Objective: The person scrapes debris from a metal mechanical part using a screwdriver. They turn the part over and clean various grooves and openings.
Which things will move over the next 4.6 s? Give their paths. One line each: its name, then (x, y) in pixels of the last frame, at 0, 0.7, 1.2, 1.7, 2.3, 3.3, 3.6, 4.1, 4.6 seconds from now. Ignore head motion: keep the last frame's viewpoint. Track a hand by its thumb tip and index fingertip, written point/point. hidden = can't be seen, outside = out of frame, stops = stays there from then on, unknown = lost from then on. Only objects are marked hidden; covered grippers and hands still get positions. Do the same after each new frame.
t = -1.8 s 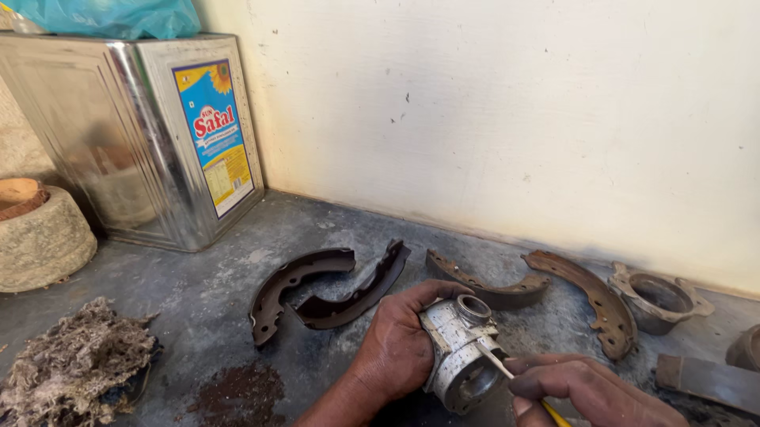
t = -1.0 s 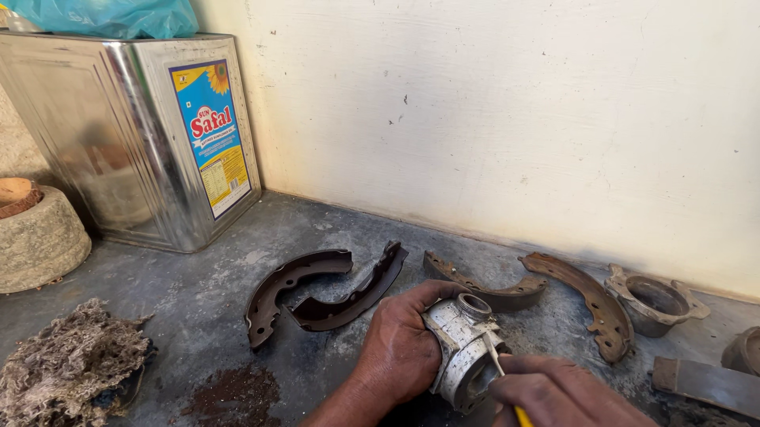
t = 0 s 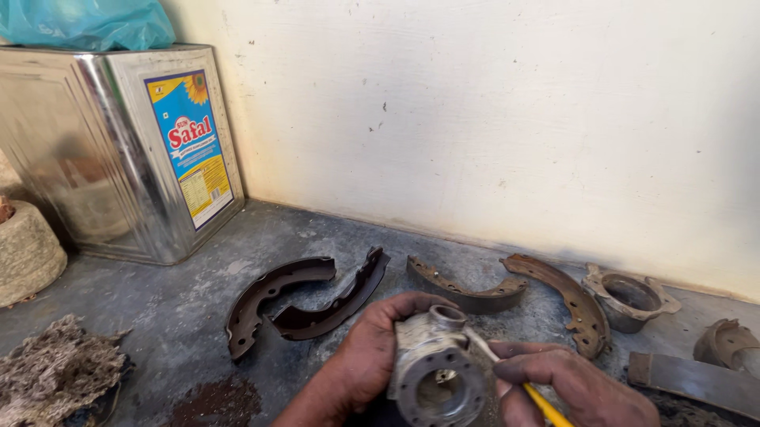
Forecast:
silver flanged metal housing: (436, 365) (421, 371) (418, 372) (422, 371) (429, 365) (429, 366) (431, 364) (425, 373) (424, 373)
yellow and green screwdriver: (549, 409) (576, 412) (578, 414) (543, 423) (521, 419) (541, 415) (529, 419) (535, 416) (523, 414)
left hand: (431, 327)/(450, 315) (430, 325)/(453, 322) (434, 330)/(452, 324) (416, 361)/(415, 335) outside/(435, 301) outside/(449, 309) outside/(451, 305) (435, 416)/(448, 317) (434, 398)/(445, 319)
right hand: (505, 378)/(506, 377) (520, 380)/(522, 377) (523, 385)/(523, 385) (491, 387)/(493, 384) (481, 383)/(481, 383) (490, 383)/(485, 378) (485, 397)/(492, 390) (510, 412)/(499, 391) (484, 386)/(485, 383)

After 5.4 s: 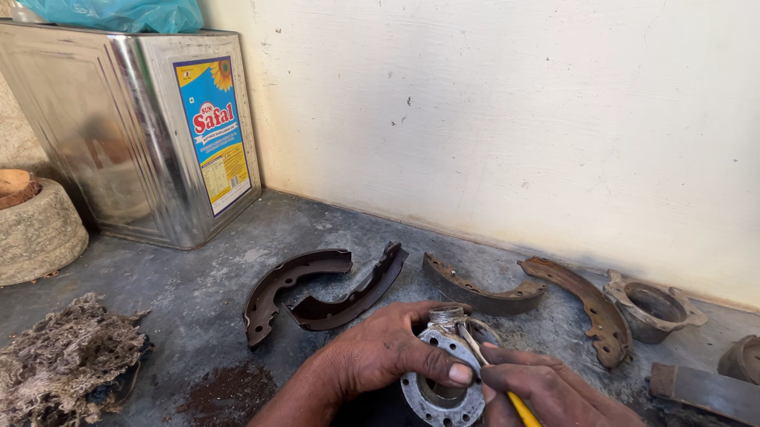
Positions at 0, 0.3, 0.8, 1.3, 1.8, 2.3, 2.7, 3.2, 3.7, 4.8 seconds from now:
silver flanged metal housing: (446, 365) (448, 366) (450, 368) (451, 369) (455, 341) (454, 328) (459, 327) (467, 346) (459, 370) (460, 369)
yellow and green screwdriver: (525, 412) (526, 413) (529, 418) (550, 419) (476, 380) (465, 392) (479, 394) (546, 405) outside (594, 404)
left hand: (466, 378)/(470, 332) (463, 371)/(466, 335) (468, 377)/(467, 339) (470, 377)/(474, 334) (459, 337)/(460, 321) (450, 316)/(452, 305) (464, 327)/(455, 297) (465, 288)/(477, 301) (450, 296)/(473, 334) (447, 294)/(451, 341)
right hand: (489, 384)/(490, 371) (487, 383)/(491, 374) (486, 382)/(488, 373) (499, 385)/(489, 375) (486, 377)/(482, 371) (474, 384)/(473, 381) (477, 384)/(475, 381) (513, 386)/(514, 378) (510, 388)/(509, 380) (529, 381)/(525, 373)

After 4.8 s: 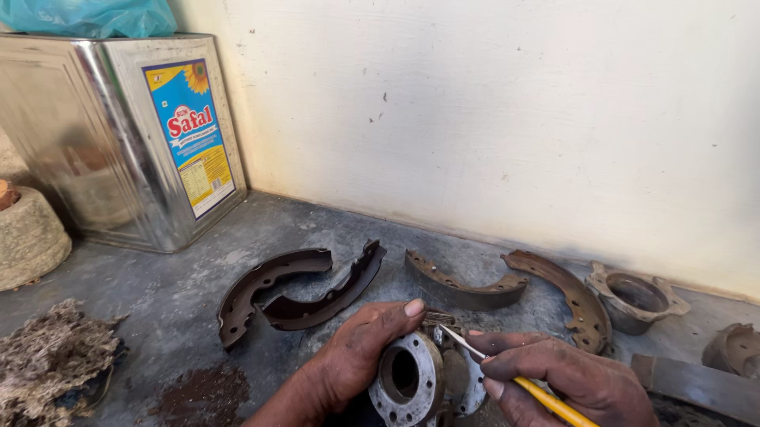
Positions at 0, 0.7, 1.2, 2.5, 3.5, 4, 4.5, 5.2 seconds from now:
yellow and green screwdriver: (558, 407) (545, 412) (533, 406) (557, 403) (571, 406) (577, 410) (548, 424) outside
left hand: (412, 296)/(418, 344) (412, 301)/(411, 348) (400, 290)/(423, 346) (415, 309)/(425, 343) (416, 303)/(420, 355) (421, 303)/(425, 354) (424, 302)/(430, 348) (418, 297)/(445, 332)
right hand: (495, 384)/(491, 376) (488, 397)/(483, 392) (485, 388)/(480, 384) (496, 386)/(493, 374) (500, 388)/(499, 384) (506, 397)/(503, 393) (490, 408)/(489, 403) (470, 399)/(464, 400)

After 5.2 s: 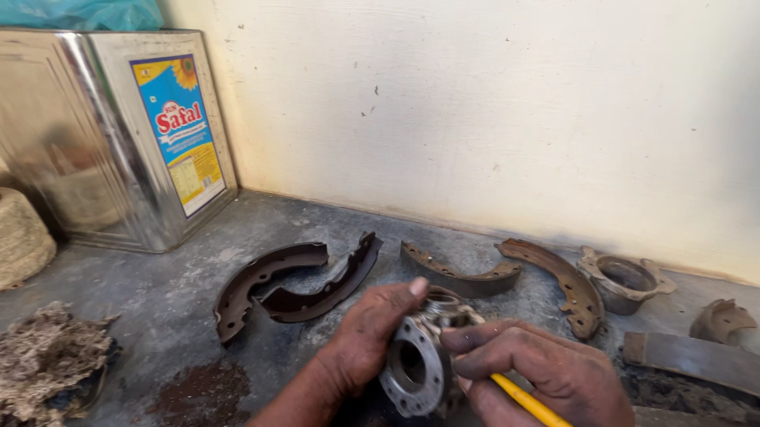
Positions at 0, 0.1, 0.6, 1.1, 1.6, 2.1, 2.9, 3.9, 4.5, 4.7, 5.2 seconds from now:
silver flanged metal housing: (427, 352) (432, 348) (435, 332) (435, 334) (434, 326) (445, 322) (429, 313) (435, 317) (435, 335) (440, 335) (445, 331)
yellow and green screwdriver: (532, 404) (547, 409) outside outside outside (505, 426) (525, 413) (502, 421) outside (521, 403) (553, 381)
left hand: (419, 280)/(446, 315) (417, 276)/(445, 309) (413, 262)/(442, 297) (428, 286)/(446, 286) (420, 286)/(430, 282) (437, 290)/(434, 277) (420, 282)/(423, 270) (420, 268)/(426, 269) (413, 275)/(426, 288) (419, 272)/(439, 292) (420, 265)/(439, 296)
right hand: (473, 376)/(468, 375) (481, 382)/(478, 376) (452, 384)/(459, 379) (448, 412)/(443, 397) (458, 409)/(462, 399) (469, 388)/(481, 388) (478, 372)/(478, 362) (466, 377)/(462, 360) (490, 389)/(478, 369) (487, 366)/(479, 342) (503, 352)/(510, 344)

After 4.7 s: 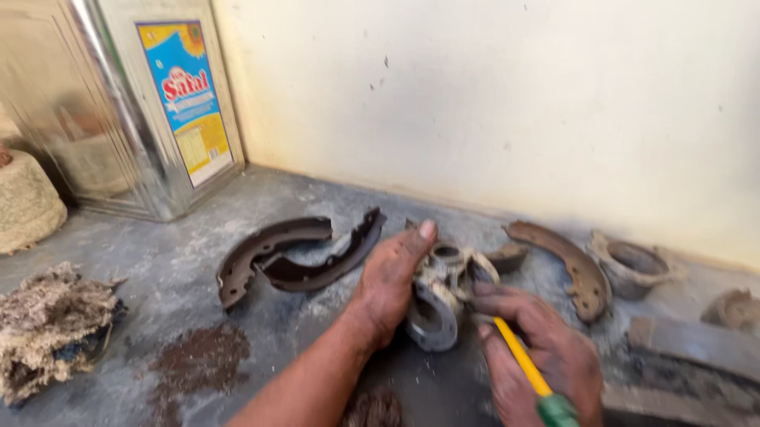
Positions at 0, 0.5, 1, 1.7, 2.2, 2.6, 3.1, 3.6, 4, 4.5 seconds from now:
yellow and green screwdriver: (522, 358) (556, 343) (577, 325) (584, 338) (565, 340) (564, 347) (538, 357) (534, 353) (527, 359) (521, 358)
left hand: (427, 228)/(446, 252) (428, 220)/(445, 256) (447, 229)/(455, 258) (442, 228)/(460, 263) (445, 229)/(459, 268) (443, 228)/(467, 259) (446, 226)/(457, 271) (443, 222)/(460, 260) stops
right hand: (491, 323)/(484, 299) (508, 313)/(514, 307) (514, 287)/(517, 279) (502, 297)/(504, 286) (501, 303)/(500, 293) (492, 308)/(495, 301) (483, 319)/(481, 310) (478, 318)/(478, 312) (477, 328)/(477, 319) (479, 329)/(475, 318)

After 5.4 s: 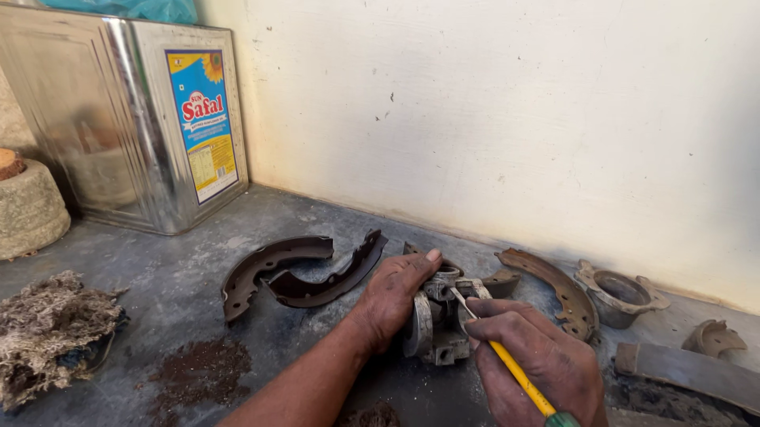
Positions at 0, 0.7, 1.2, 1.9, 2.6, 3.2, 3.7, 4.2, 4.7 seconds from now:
yellow and green screwdriver: (522, 380) (530, 390) (531, 382) (521, 380) (551, 358) (559, 354) (560, 356) (526, 365) (522, 370)
left hand: (435, 250)/(451, 281) (439, 255)/(454, 287) (437, 257)/(454, 286) (431, 252)/(443, 284) (438, 249)/(444, 262) (438, 250)/(430, 256) (440, 252)/(434, 257) (440, 250)/(451, 270) (440, 252)/(443, 257)
right hand: (476, 344)/(476, 336) (477, 347)/(474, 341) (481, 345)/(483, 336) (468, 342)/(467, 337) (490, 318)/(491, 312) (492, 314)/(491, 308) (490, 315)/(490, 314) (473, 331)/(471, 317) (468, 338)/(468, 326)

